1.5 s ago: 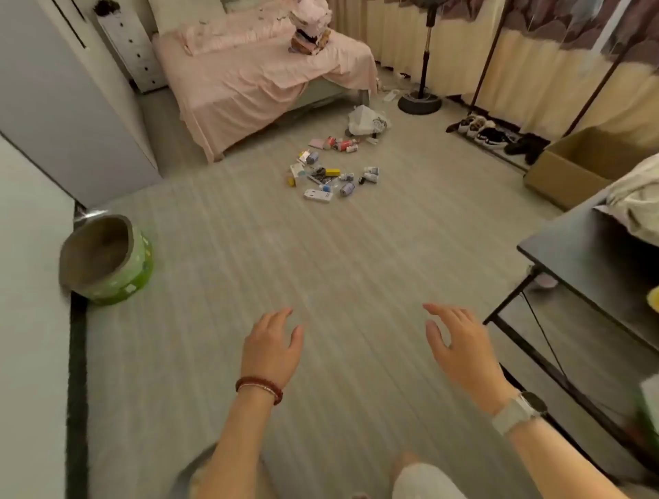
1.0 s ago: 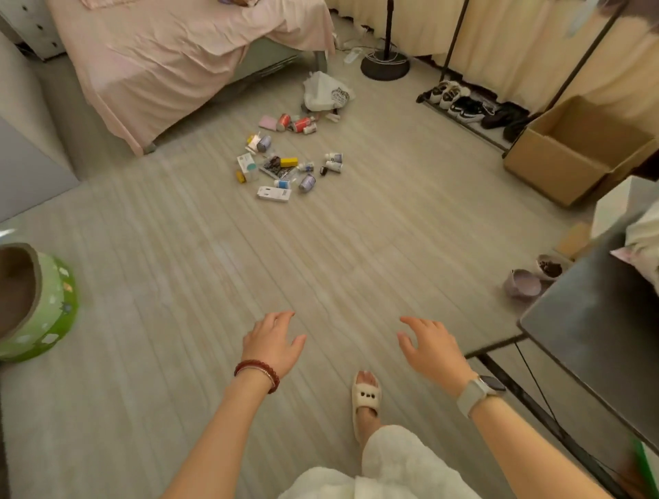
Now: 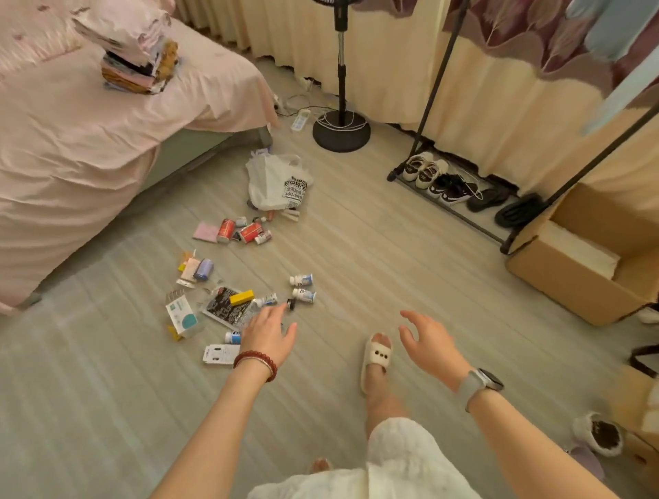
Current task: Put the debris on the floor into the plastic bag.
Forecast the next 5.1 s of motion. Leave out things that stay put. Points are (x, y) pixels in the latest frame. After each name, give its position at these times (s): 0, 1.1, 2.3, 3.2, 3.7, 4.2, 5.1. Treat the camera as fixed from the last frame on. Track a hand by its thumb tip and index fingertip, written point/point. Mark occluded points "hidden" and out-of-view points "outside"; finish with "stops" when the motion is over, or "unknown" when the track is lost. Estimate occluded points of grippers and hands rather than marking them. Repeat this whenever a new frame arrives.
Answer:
white printed plastic bag: (278, 182) (278, 182) (283, 185) (303, 204) (299, 200) (301, 196) (305, 198)
left hand: (293, 320)/(284, 301) (282, 62)/(275, 67) (266, 185)/(259, 191) (300, 190)/(289, 207) (297, 209)/(298, 209) (307, 194)/(307, 202) (300, 189)/(294, 196)
right hand: (400, 326)/(400, 311) (332, 48)/(331, 53) (261, 167)/(254, 165) (293, 190)/(283, 199) (283, 186)/(281, 188) (284, 177)/(279, 183) (284, 194)/(276, 198)

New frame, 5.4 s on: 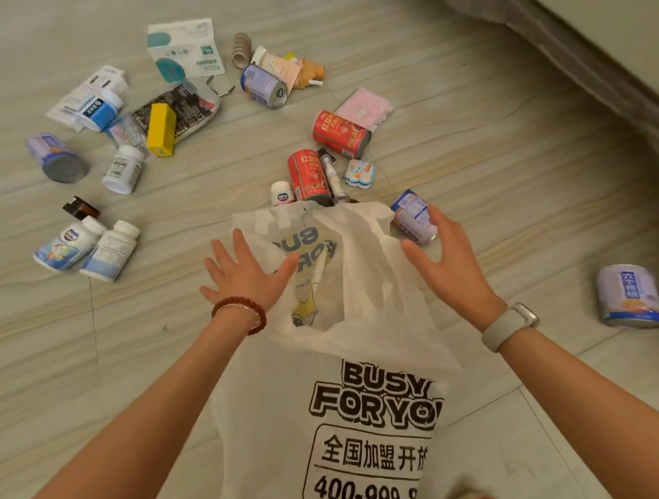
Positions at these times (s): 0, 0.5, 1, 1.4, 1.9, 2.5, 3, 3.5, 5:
white printed plastic bag: (335, 355) (333, 321) (320, 368) (313, 362) (326, 387) (347, 408) (366, 426) (367, 445) (350, 417)
black rectangular tube: hidden hidden hidden hidden hidden hidden hidden (347, 318) (339, 298)
left hand: (294, 253)/(233, 227) (270, 231)/(280, 229) (217, 271)/(229, 281) (342, 211)/(332, 183) (294, 256)/(292, 284) (336, 324)/(310, 288) (347, 335)/(333, 309) (291, 320)/(304, 326) (302, 307)/(303, 298)
right hand: (399, 237)/(423, 204) (369, 186)/(394, 118) (366, 266)/(368, 272) (356, 224)/(378, 256) (344, 309)/(353, 259) (383, 266)/(379, 282) (388, 274)/(380, 276) (374, 339)/(375, 324) (362, 301)/(339, 277)

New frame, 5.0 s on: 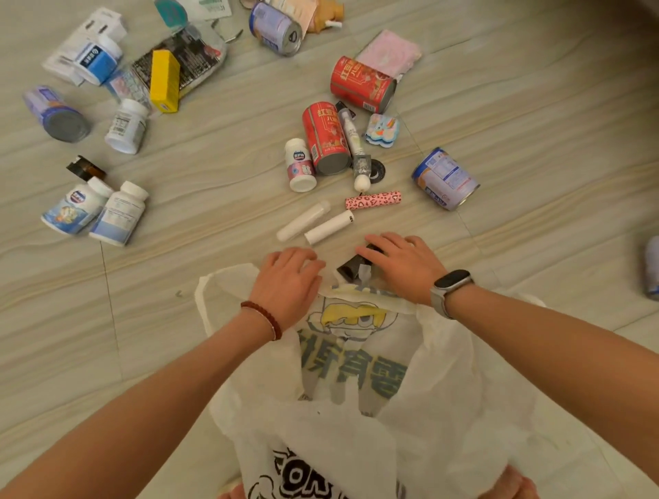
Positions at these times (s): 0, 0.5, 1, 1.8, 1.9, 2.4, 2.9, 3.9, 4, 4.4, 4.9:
black rectangular tube: (357, 266) (390, 290) (355, 401) (355, 401) (355, 401) (355, 401) (355, 401) (355, 401) (355, 401) (355, 401) hidden
white cylindrical tube: (329, 227) (337, 234) (357, 359) (349, 368) stops
translucent white tube: (304, 221) (304, 221) (304, 221) (311, 222) (313, 216) (366, 335) (340, 285) stops
pink leopard-print tube: (373, 201) (373, 201) (373, 201) (365, 214) (365, 221) (412, 318) (372, 287) stops
lavender drink can: (446, 179) (446, 179) (446, 179) (446, 179) (446, 179) (446, 179) (446, 179) (435, 205) (433, 200) (338, 373) (302, 332)
lavender drink can: (652, 266) (652, 266) (652, 266) (652, 266) (652, 266) (652, 266) (652, 266) (564, 236) (542, 226) (394, 373) (353, 348)
left hand: (319, 275)/(320, 266) (325, 240)/(325, 232) (351, 362)/(355, 350) (303, 228)/(294, 218) (308, 224)/(299, 214) (353, 350)/(355, 331) (395, 295)/(393, 281) (433, 227)/(445, 177) (435, 231)/(436, 167) (342, 410)/(351, 346) (299, 370)/(301, 311)
right hand: (382, 270)/(358, 244) (395, 296)/(383, 278) (409, 250)/(396, 237) (383, 225)/(375, 207) (380, 230)/(378, 218) (419, 328)/(410, 313) (497, 265)/(487, 247) (542, 243)/(590, 216) (522, 232)/(567, 200) (391, 401)/(379, 325) (375, 377)/(362, 340)

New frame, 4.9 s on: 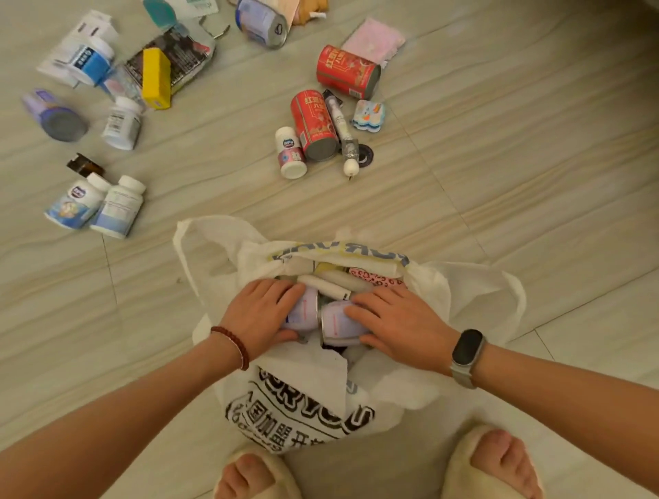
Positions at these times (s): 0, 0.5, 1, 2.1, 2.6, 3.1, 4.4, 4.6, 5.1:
lavender drink can: (297, 309) (265, 277) stops
lavender drink can: (346, 322) (351, 336) stops
small white bottle with pink label: (290, 152) (290, 152) (290, 150) (320, 269) (327, 294) (327, 302) stops
small clear bottle with white cap: (350, 157) (350, 157) (352, 155) (377, 275) (380, 312) stops
red food can: (314, 125) (314, 125) (314, 125) (314, 125) (314, 125) (314, 125) (286, 156) (291, 188) (323, 272)
black round keychain with clip: (364, 155) (364, 155) (364, 155) (364, 155) (364, 155) (364, 155) (382, 128) (386, 125) (365, 251)
left hand: (296, 346)/(296, 291) (283, 255)/(279, 245) (294, 152)/(269, 140) (325, 281)/(317, 250) (322, 306)/(310, 294) (325, 172)/(309, 149) (299, 167)/(271, 115) (301, 217)/(294, 147) (324, 300)/(322, 243)
right hand: (368, 349)/(355, 314) (359, 235)/(345, 217) (339, 161)/(364, 158) (378, 272)/(393, 274) (386, 246)/(382, 252) (373, 168)/(382, 150) (381, 126)/(380, 119) (386, 115)/(379, 120) (365, 243)/(357, 248)

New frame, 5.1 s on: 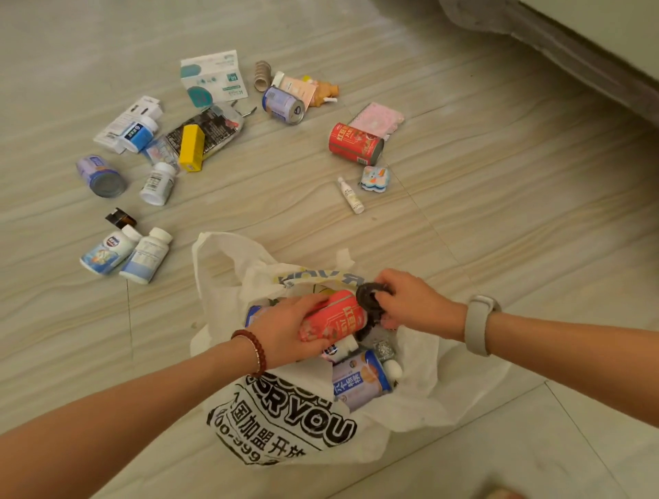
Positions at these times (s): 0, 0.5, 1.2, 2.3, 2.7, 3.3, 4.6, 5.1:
white printed plastic bag: (319, 360) (319, 360) (317, 369) (331, 335) stops
red food can: (333, 318) (326, 330) (280, 364) (278, 350) stops
black round keychain with clip: (373, 298) hidden hidden (377, 348) stops
small white spray bottle: (351, 196) (351, 196) (351, 196) (351, 196) (351, 196) (351, 191) (309, 327) (309, 327)
small blue and white cartoon case: (375, 179) (375, 179) (375, 179) (375, 179) (368, 189) (386, 221) (357, 333) (357, 333)
left hand: (335, 344)/(332, 290) (313, 409)/(319, 365) (283, 405)/(273, 405) (325, 246)/(305, 218) (329, 252)/(305, 222) (352, 198)/(340, 205) (297, 190)/(296, 172) (237, 107)/(236, 99)
right hand: (373, 290)/(365, 295) (342, 338)/(319, 298) (286, 374)/(279, 333) (381, 208)/(383, 192) (367, 196)/(374, 177) (388, 226)/(390, 213) (332, 215)/(327, 206) (353, 68)/(353, 67)

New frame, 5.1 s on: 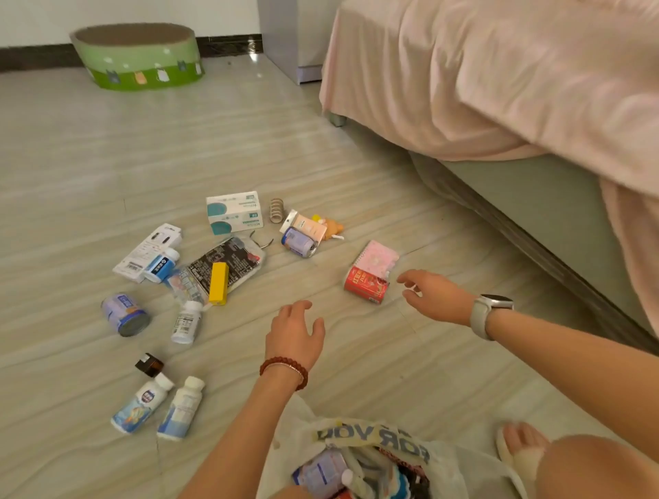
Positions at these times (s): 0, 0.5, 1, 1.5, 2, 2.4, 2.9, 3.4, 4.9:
white printed plastic bag: (366, 463) (366, 463) (366, 463) (366, 463) (366, 463) (366, 463) (366, 463) (366, 463) outside
red food can: (367, 285) (373, 284) (371, 298) (354, 358) outside outside outside outside hidden
pink spiral notebook: (377, 259) (373, 260) (373, 264) (373, 289) (378, 441) outside outside stops
left hand: (318, 316)/(310, 300) (372, 293)/(368, 260) (383, 299)/(361, 284) (380, 351)/(344, 360) (377, 489)/outside outside outside outside outside
right hand: (403, 289)/(397, 278) (385, 261)/(370, 245) (379, 268)/(365, 246) (368, 281)/(364, 273) (359, 412)/(349, 410) (374, 490)/(353, 477) (364, 446)/(339, 431) outside (359, 456)/(334, 474)

